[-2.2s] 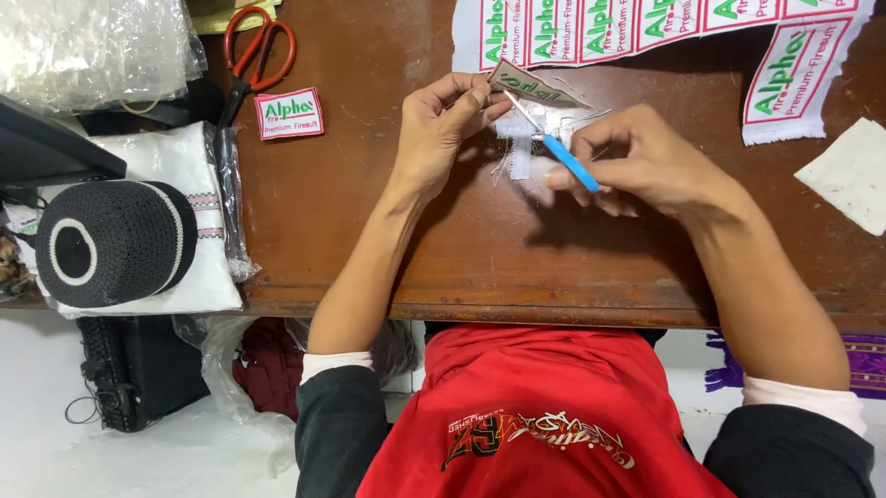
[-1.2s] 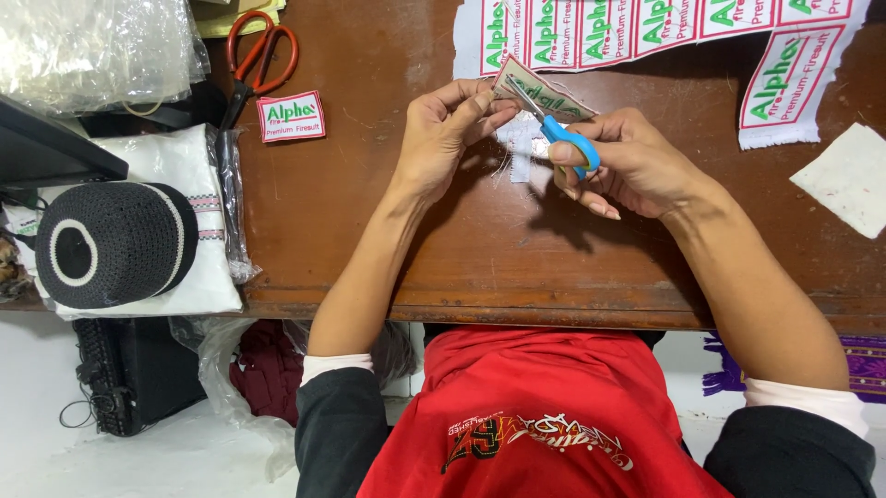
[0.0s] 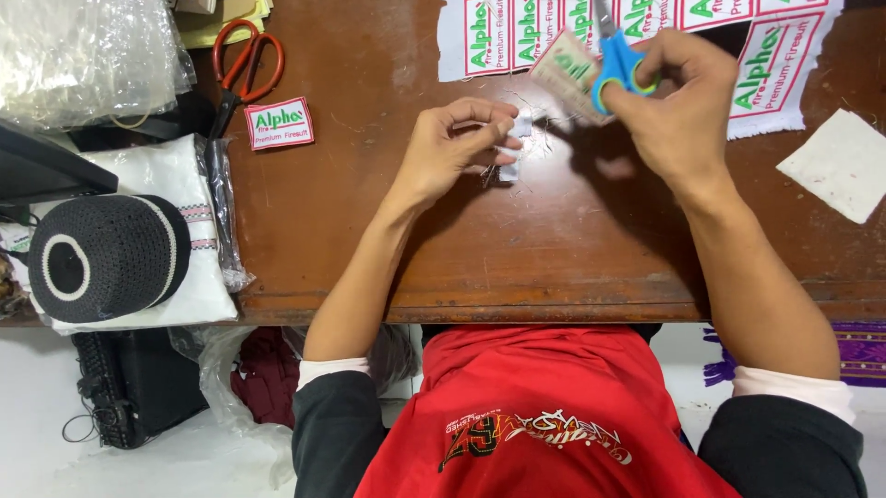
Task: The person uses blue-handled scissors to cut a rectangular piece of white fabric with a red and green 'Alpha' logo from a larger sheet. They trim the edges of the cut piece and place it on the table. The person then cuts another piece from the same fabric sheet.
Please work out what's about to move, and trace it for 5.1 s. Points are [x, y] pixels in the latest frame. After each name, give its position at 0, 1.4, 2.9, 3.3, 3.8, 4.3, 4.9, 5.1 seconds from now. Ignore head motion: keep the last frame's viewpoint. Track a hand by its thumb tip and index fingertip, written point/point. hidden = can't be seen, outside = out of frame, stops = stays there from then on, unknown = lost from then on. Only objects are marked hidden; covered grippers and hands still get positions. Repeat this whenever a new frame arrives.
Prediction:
blue-handled scissors: [615, 55] [574, 84] [563, 89] stops
cut-out Alpha logo patch: [573, 77] [534, 115] [540, 158] stops
left hand: [504, 127]/[513, 126] [498, 129]/[497, 84] [525, 136]/[518, 119] [517, 126]/[514, 119] [518, 131]/[514, 120] [510, 135]/[515, 129] stops
right hand: [613, 85]/[640, 90] [563, 117]/[602, 121] [544, 123]/[586, 134] [539, 120]/[584, 134] [548, 128]/[587, 136] [546, 119]/[591, 126] [539, 127]/[590, 132] [538, 123]/[589, 129]

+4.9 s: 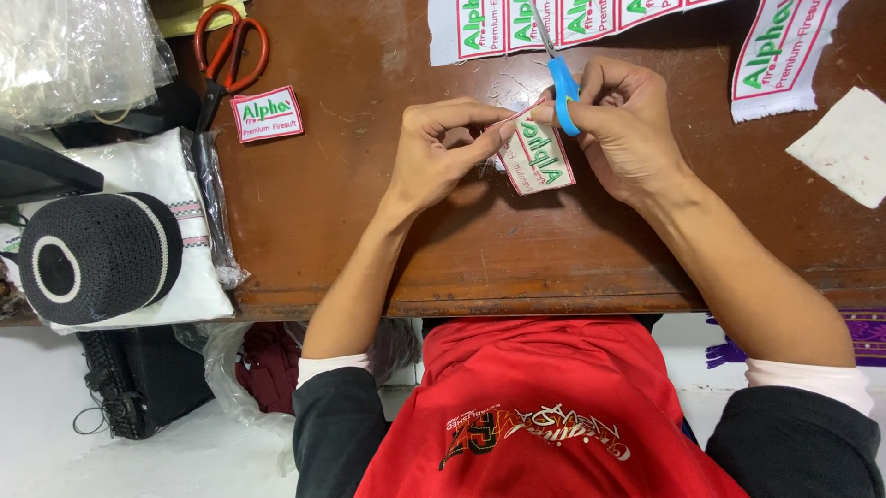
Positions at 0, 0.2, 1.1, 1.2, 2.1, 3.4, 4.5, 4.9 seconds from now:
blue-handled scissors: [559, 72] [562, 70] [553, 87] [556, 84] [545, 96] [560, 79] [636, 22] [628, 27]
cut-out Alpha logo patch: [534, 152] [534, 151] [535, 150] [536, 148] [536, 157] [528, 138] [562, 89] [555, 96]
left hand: [511, 129]/[518, 122] [508, 125]/[514, 119] [510, 120]/[509, 105] [512, 120]/[512, 106] [514, 139]/[514, 121] [510, 113]/[506, 104] [507, 129]/[513, 130] [497, 117]/[505, 122]
right hand: [537, 112]/[590, 117] [535, 108]/[589, 114] [534, 116]/[580, 133] [540, 118]/[581, 130] [551, 133]/[578, 135] [559, 118]/[584, 127] [598, 51]/[659, 65] [591, 57]/[649, 69]

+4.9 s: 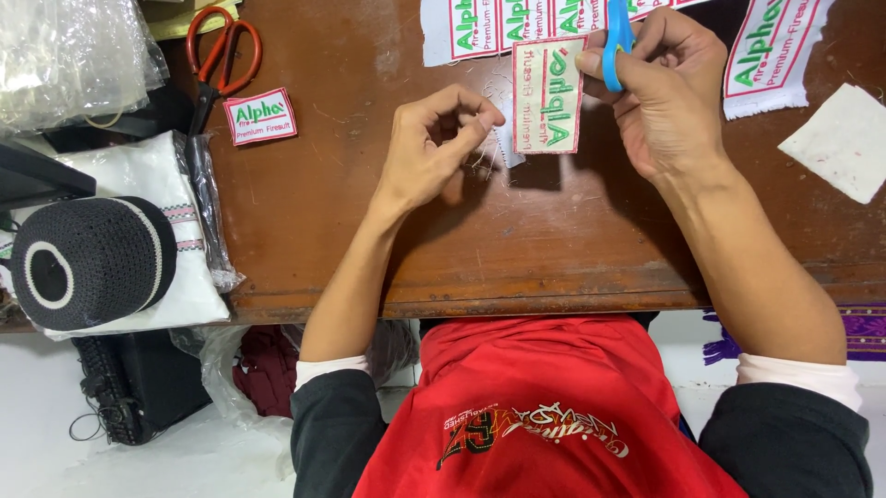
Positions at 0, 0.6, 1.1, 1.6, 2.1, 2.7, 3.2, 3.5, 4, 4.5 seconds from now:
blue-handled scissors: [617, 28] [574, 54] [612, 21] [555, 61] [564, 57] [682, 159] [673, 172] [676, 167] [574, 130] [577, 41]
cut-out Alpha logo patch: [547, 97] [523, 97] [509, 56] [500, 85] [445, 70] [252, 118] [259, 115] [256, 118] [367, 113] [490, 55]
left hand: [489, 118]/[497, 122] [483, 105]/[496, 90] [486, 109]/[494, 91] [470, 99]/[464, 79] [406, 68]/[411, 66] [207, 122]/[187, 107] [261, 148]/[261, 83] [242, 140]/[248, 93] [360, 156]/[370, 71] [507, 106]/[438, 8]
right hand: [582, 57]/[640, 69] [548, 90]/[607, 99] [575, 45]/[619, 71] [538, 88]/[581, 99] [538, 88]/[575, 93] [674, 175]/[697, 165] [672, 194]/[689, 194] [679, 186]/[700, 182] [551, 167]/[580, 146] [546, 83]/[596, 87]

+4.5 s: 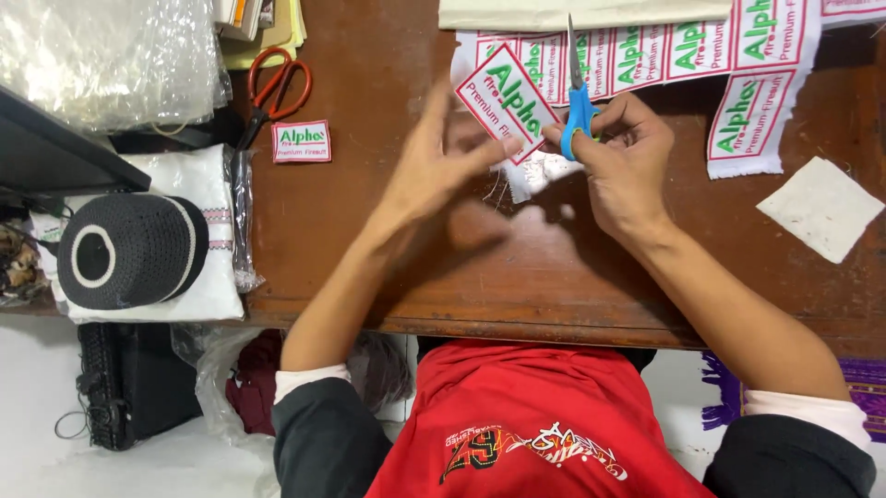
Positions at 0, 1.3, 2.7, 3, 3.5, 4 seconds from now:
blue-handled scissors: [579, 100] [526, 167] stops
cut-out Alpha logo patch: [507, 104] [419, 106] [417, 105] [415, 105] [418, 106] [425, 106]
left hand: [517, 143]/[468, 65] [469, 123]/[469, 132] [468, 124]/[468, 128] [468, 124]/[468, 127] [476, 118]/[470, 127] [480, 122]/[471, 130]
right hand: [552, 131]/[593, 136] [518, 204]/[544, 198] stops

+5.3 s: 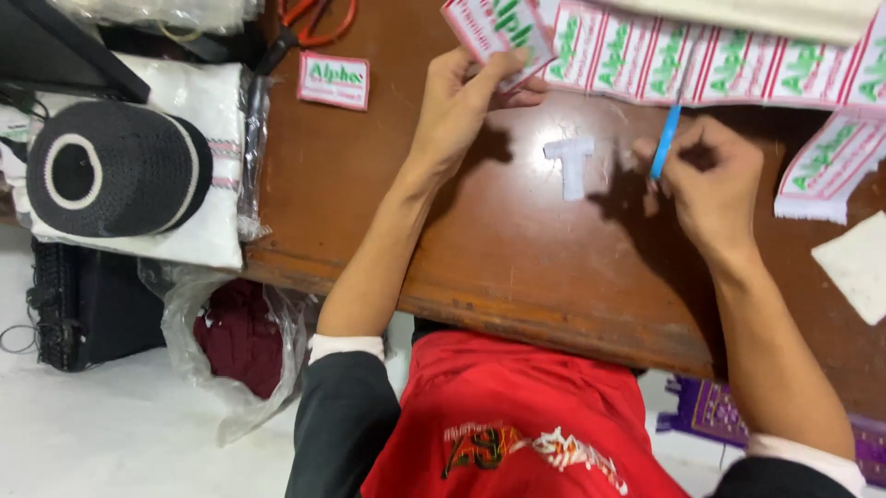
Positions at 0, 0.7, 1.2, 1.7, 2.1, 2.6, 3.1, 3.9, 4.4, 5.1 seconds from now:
blue-handled scissors: [670, 127] [657, 144] [726, 224] [696, 236] [691, 229] [701, 230] stops
cut-out Alpha logo patch: [500, 30] [281, 48] [327, 85] [339, 90] [333, 87] stops
T-shaped white fabric scrap with threads: [570, 162] [570, 162] [570, 162] [570, 162] [570, 162] [570, 162] [570, 162] [539, 211] [541, 210] [526, 204]
left hand: [525, 54]/[532, 58] [274, 27]/outside [315, 69]/[296, 38] [320, 122]/[345, 52] [324, 100]/[340, 58] [477, 146]/[493, 87] [515, 88]/[531, 48] [514, 72]/[555, 12] [489, 54]/[546, 13] [444, 64]/[471, 36]
right hand: [638, 142]/[672, 171] [649, 173]/[699, 161] [726, 248]/[745, 265] [705, 260]/[717, 258] [718, 259]/[725, 257] [681, 252]/[715, 233] [591, 178]/[629, 131] [540, 186]/[542, 123] [504, 198]/[494, 143] [512, 222]/[509, 187]

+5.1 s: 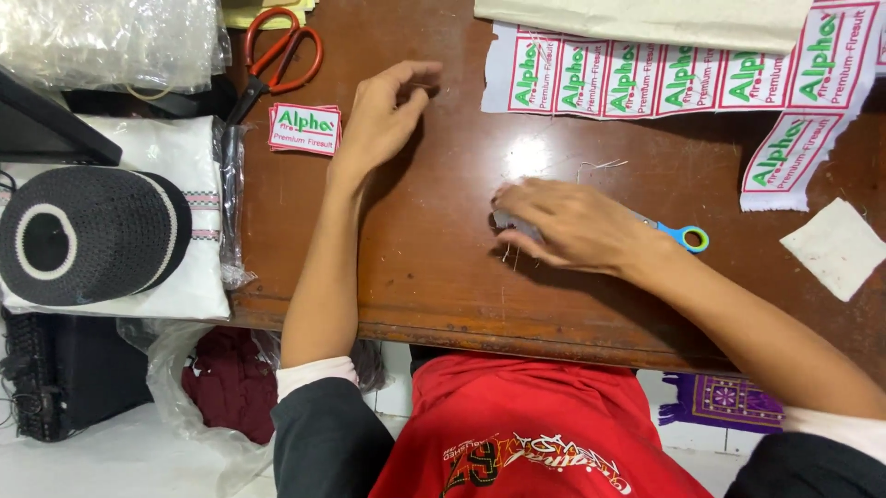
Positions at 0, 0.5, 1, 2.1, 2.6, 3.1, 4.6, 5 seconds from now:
blue-handled scissors: [667, 232] [667, 232] hidden [771, 262] [825, 283] [845, 287] hidden [614, 240]
T-shaped white fabric scrap with threads: [512, 221] [536, 222] [542, 222] [611, 229] [614, 228] [634, 227] [714, 226] [699, 234]
left hand: [417, 95]/[440, 66] [559, 178]/[558, 135] [504, 176]/[495, 143] [600, 210]/[560, 141] [618, 236]/[613, 192] [684, 272]/[621, 183] [638, 151]/[736, 149] [648, 243]/[651, 280]
right hand: [502, 241]/[495, 208] [651, 182]/[657, 152] [637, 216]/[639, 206] [763, 281]/[812, 275] [825, 312]/[852, 301] [853, 320]/[868, 308] [576, 255]/[587, 194] [872, 160]/outside

